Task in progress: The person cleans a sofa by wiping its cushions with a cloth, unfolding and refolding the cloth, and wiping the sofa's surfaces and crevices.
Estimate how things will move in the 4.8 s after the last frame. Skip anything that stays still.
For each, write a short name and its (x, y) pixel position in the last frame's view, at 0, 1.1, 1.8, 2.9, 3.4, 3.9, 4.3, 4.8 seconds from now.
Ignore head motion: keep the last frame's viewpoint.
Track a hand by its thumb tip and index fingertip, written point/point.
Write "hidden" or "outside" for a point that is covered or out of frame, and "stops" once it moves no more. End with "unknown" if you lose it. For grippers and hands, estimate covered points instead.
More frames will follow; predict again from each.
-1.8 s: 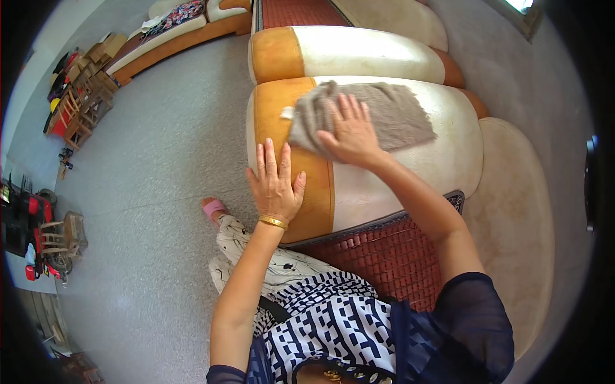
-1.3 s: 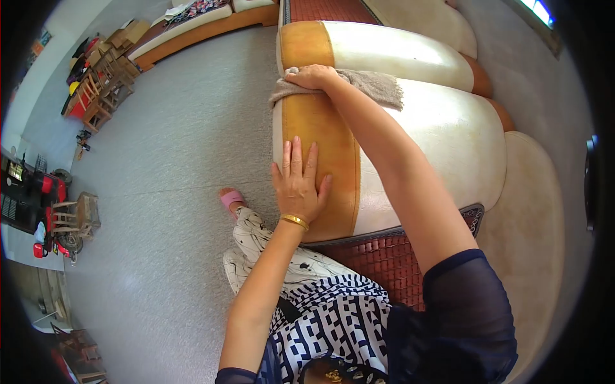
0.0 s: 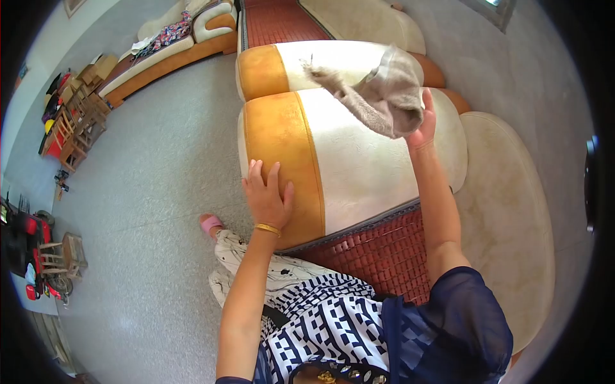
gray-brown cloth: (384, 96) (377, 130) (377, 146) (331, 137) (327, 135) (320, 133) (321, 136) (327, 134)
left hand: (290, 182)/(277, 163) (358, 145)/(366, 126) (316, 172)/(321, 168) (258, 175)/(261, 170) (271, 124)/(269, 114) (277, 108)/(274, 104) (245, 105)/(243, 98) (261, 120)/(254, 118)
right hand: (426, 90)/(401, 79) (399, 124)/(400, 121) (437, 163)/(430, 164) (410, 133)/(406, 128) (393, 112)/(392, 109) (389, 110)/(388, 105) (390, 110)/(389, 106) (395, 104)/(396, 102)

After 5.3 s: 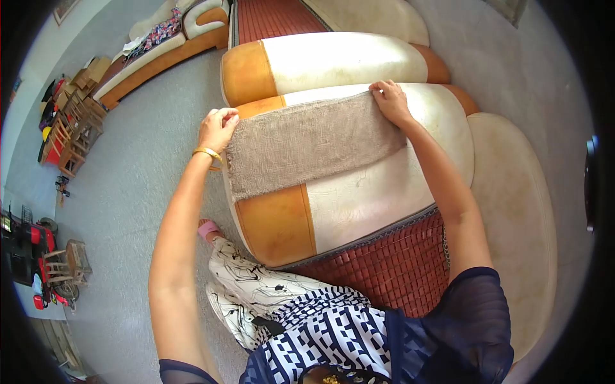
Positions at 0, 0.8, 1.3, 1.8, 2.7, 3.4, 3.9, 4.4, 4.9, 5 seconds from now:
gray-brown cloth: (315, 142) (305, 96) (306, 142) (302, 128) (313, 204) (285, 148) (281, 117) (291, 127) (276, 184) (263, 171)
left hand: (238, 121)/(232, 113) (217, 117)/(206, 113) (294, 192)/(300, 183) (328, 150)/(318, 151) (213, 194)/(159, 160) (237, 170)/(220, 147) (282, 200)/(259, 175) (281, 202)/(260, 177) (265, 229)/(238, 211) (266, 229)/(238, 212)
right hand: (372, 91)/(374, 89) (405, 95)/(409, 91) (343, 91)/(340, 87) (303, 83)/(305, 90) (383, 92)/(384, 98) (302, 130)/(302, 111) (243, 113)/(250, 98) (260, 129)/(263, 105) (257, 211)/(236, 186) (239, 195)/(222, 172)

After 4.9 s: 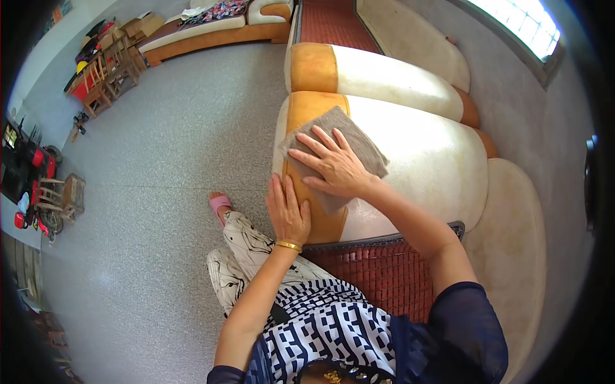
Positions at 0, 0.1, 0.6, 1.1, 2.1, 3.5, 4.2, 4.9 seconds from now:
gray-brown cloth: (334, 157) (324, 144) (346, 109) (464, 142) (389, 171) (361, 201) (309, 201) (308, 171)
right hand: (306, 179)/(294, 151) (293, 160)/(283, 136) (319, 89)/(324, 88) (461, 129)/(468, 128) (358, 166)/(369, 138) (330, 216)/(334, 187) (280, 233)/(274, 216) (274, 201)/(272, 186)

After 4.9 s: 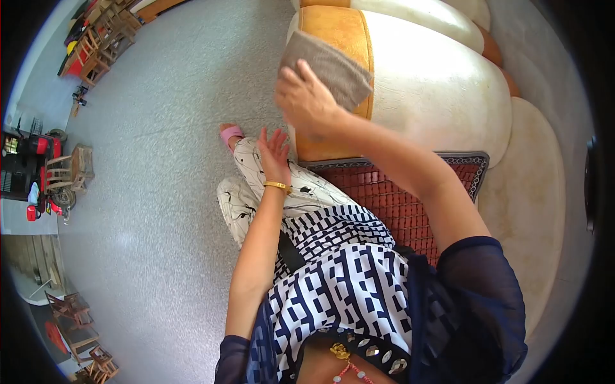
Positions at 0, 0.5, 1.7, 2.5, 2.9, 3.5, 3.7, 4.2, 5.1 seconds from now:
gray-brown cloth: (324, 77) (381, 122) (493, 145) (477, 185) (475, 204) (559, 251) (555, 240) (557, 175) (533, 108)
left hand: (253, 139)/(264, 127) (257, 135)/(261, 126) (403, 71)/(402, 45) (397, 75)/(394, 48) stops
right hand: (288, 111)/(284, 96) (355, 154)/(346, 130) (501, 141)/(510, 147) (482, 171)/(477, 176) (476, 192)/(473, 191) (571, 246)/(575, 246) (565, 225)/(566, 224) (562, 155)/(563, 150) (518, 90)/(519, 92)

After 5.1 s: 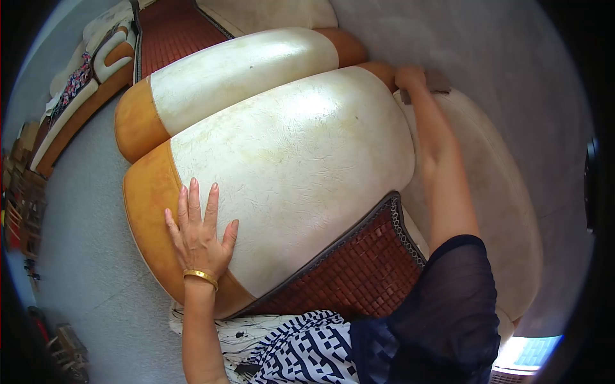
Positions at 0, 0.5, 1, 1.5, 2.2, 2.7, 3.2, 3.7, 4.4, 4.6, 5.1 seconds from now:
gray-brown cloth: (424, 83) (380, 96) (364, 68) (382, 73) (385, 82) (368, 87) (365, 70) (363, 69) (323, 75) (287, 87) (231, 117)
right hand: (397, 75)/(399, 76) (363, 83)/(362, 77) (350, 61)/(350, 58) (370, 54)/(376, 56) (376, 63)/(381, 69) (355, 74)/(348, 67) (350, 61)/(353, 64) (347, 66)/(354, 68) (290, 77)/(297, 79) (253, 93)/(256, 94) (194, 124)/(196, 120)

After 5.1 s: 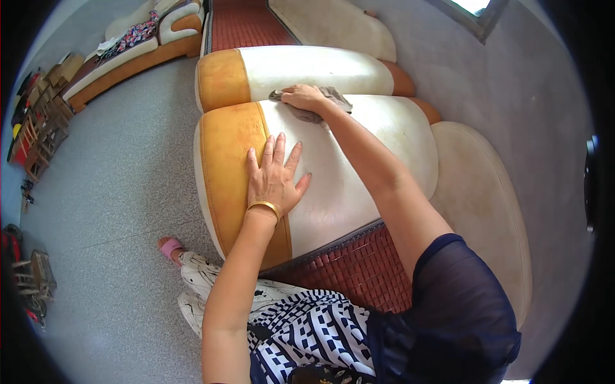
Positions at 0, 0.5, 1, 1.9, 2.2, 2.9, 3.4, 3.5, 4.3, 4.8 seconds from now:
gray-brown cloth: (312, 104) (314, 116) (396, 118) (425, 172) (422, 185) (424, 144) (429, 178) (427, 187) (512, 233) (469, 177)
right hand: (283, 97)/(281, 96) (280, 113)/(279, 99) (380, 101)/(384, 98) (418, 158)/(431, 150) (423, 166)/(434, 162) (424, 125)/(429, 122) (431, 169)/(437, 163) (434, 178)/(440, 172) (519, 226)/(528, 219) (449, 167)/(452, 150)

